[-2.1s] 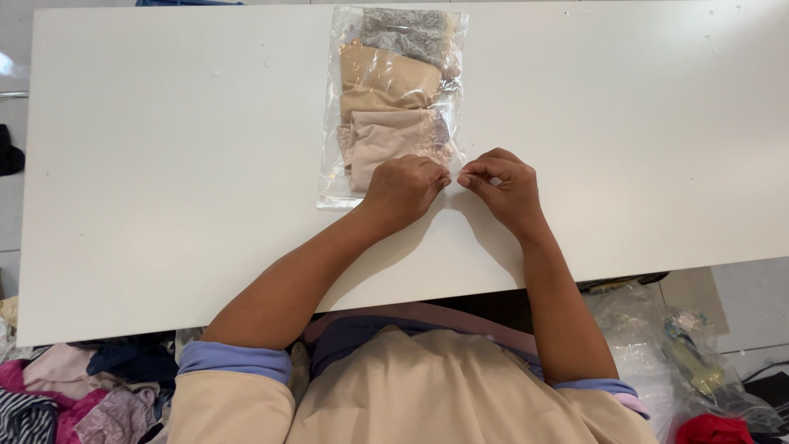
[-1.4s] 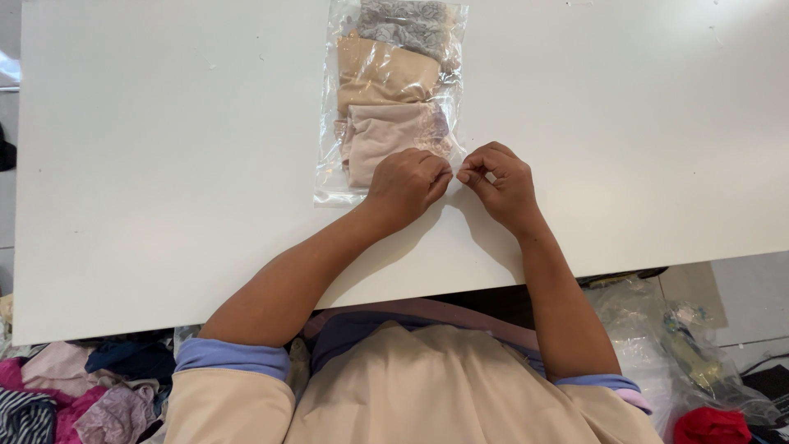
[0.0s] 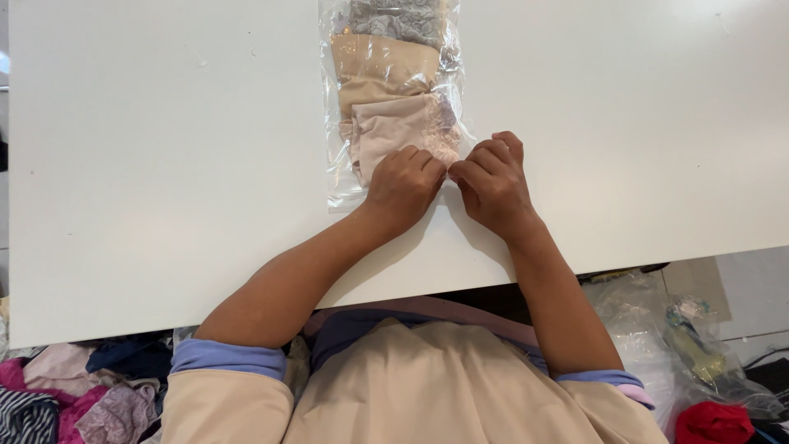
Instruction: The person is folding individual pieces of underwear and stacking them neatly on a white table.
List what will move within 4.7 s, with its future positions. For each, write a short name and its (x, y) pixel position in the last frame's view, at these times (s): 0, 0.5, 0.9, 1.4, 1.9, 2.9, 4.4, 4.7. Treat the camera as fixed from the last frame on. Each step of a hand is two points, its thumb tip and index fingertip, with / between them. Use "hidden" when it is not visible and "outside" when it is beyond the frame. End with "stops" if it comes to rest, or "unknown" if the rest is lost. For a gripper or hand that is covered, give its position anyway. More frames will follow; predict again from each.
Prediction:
right hand: (453, 167)/(453, 171) (456, 162)/(457, 170) (454, 163)/(458, 158) (452, 165)/(452, 170) (466, 156)/(467, 161) (447, 167)/(451, 168) stops

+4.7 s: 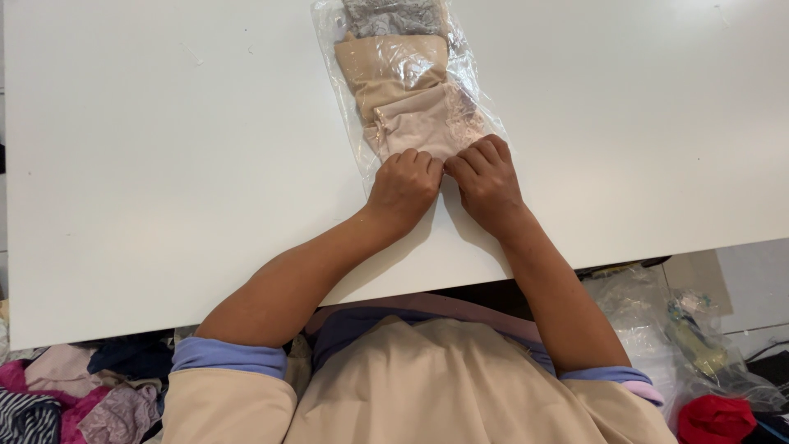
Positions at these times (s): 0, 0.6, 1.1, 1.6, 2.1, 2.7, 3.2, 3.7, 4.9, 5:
clear plastic bag of folded underwear: (404, 85) (407, 82) (410, 80) (416, 81) (418, 79) (423, 81) (426, 79) (426, 79) (434, 76) (434, 74)

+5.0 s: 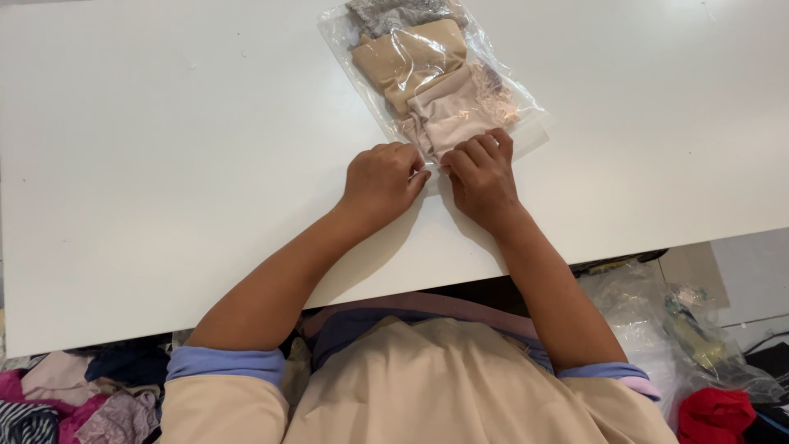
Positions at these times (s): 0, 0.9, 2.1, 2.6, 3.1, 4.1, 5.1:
clear plastic bag of folded underwear: (427, 73) (427, 73) (430, 99) (432, 99) (431, 104) (430, 113) (430, 130)
left hand: (421, 172)/(413, 170) (422, 176)/(416, 176) (421, 206)/(413, 203) (415, 203)/(407, 203) (424, 204)/(413, 199) (417, 209)/(411, 210) (438, 180)/(432, 160)
right hand: (445, 160)/(447, 163) (433, 169)/(435, 171) (456, 192)/(467, 190) (432, 197)/(440, 195) (430, 199)/(440, 204) (517, 182)/(526, 187) (531, 124)/(521, 136)

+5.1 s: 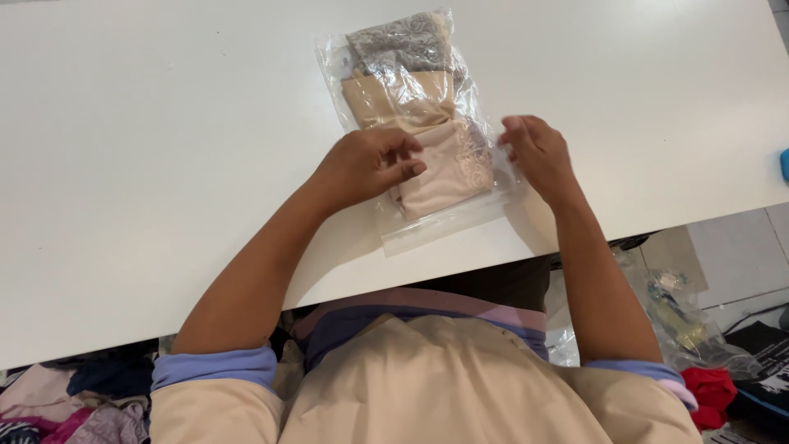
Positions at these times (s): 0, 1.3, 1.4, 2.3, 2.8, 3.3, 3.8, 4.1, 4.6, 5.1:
clear plastic bag of folded underwear: (413, 121) (438, 156) (436, 159) (435, 161) (434, 162) (430, 165) outside outside hidden hidden
left hand: (423, 171)/(417, 151) (416, 149)/(400, 109) (431, 178)/(413, 118) (399, 132)/(367, 95) (368, 104)/(328, 72) (376, 134)/(347, 143) outside (345, 15)/(339, 6) (353, 201)/(356, 183) (119, 378)/(109, 379)
right hand: (512, 113)/(503, 126) (440, 217)/(444, 193) (450, 183)/(459, 160) (482, 156)/(502, 124) (527, 150)/(550, 127) (510, 194)/(526, 196) outside outside (470, 55)/(465, 55) (262, 389)/(243, 377)

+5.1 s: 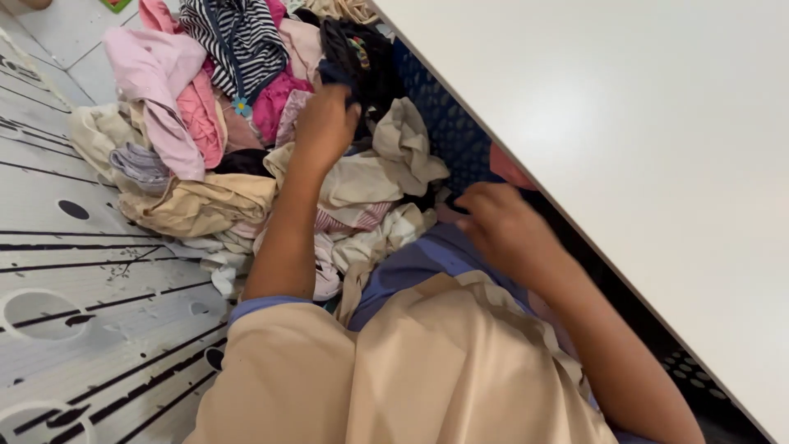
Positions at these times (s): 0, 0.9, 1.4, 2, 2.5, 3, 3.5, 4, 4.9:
white underwear with blue flower: hidden (425, 179) (667, 182) (664, 212) (681, 238) (664, 224) (676, 229) (679, 245) (726, 280)
left hand: (356, 105)/(348, 99) (388, 146)/(380, 121) (723, 29)/(669, 53) (594, 201)/(612, 177) (609, 219)/(646, 199) (590, 208)/(618, 167) (596, 205)/(621, 165) (599, 208)/(624, 163) (744, 284)/(707, 264)
right hand: (463, 224)/(460, 202) (464, 213)/(475, 205) outside (743, 300)/(744, 298) outside (696, 189)/(732, 147) (754, 154)/(748, 153) (640, 268)/(650, 253) (759, 328)/outside

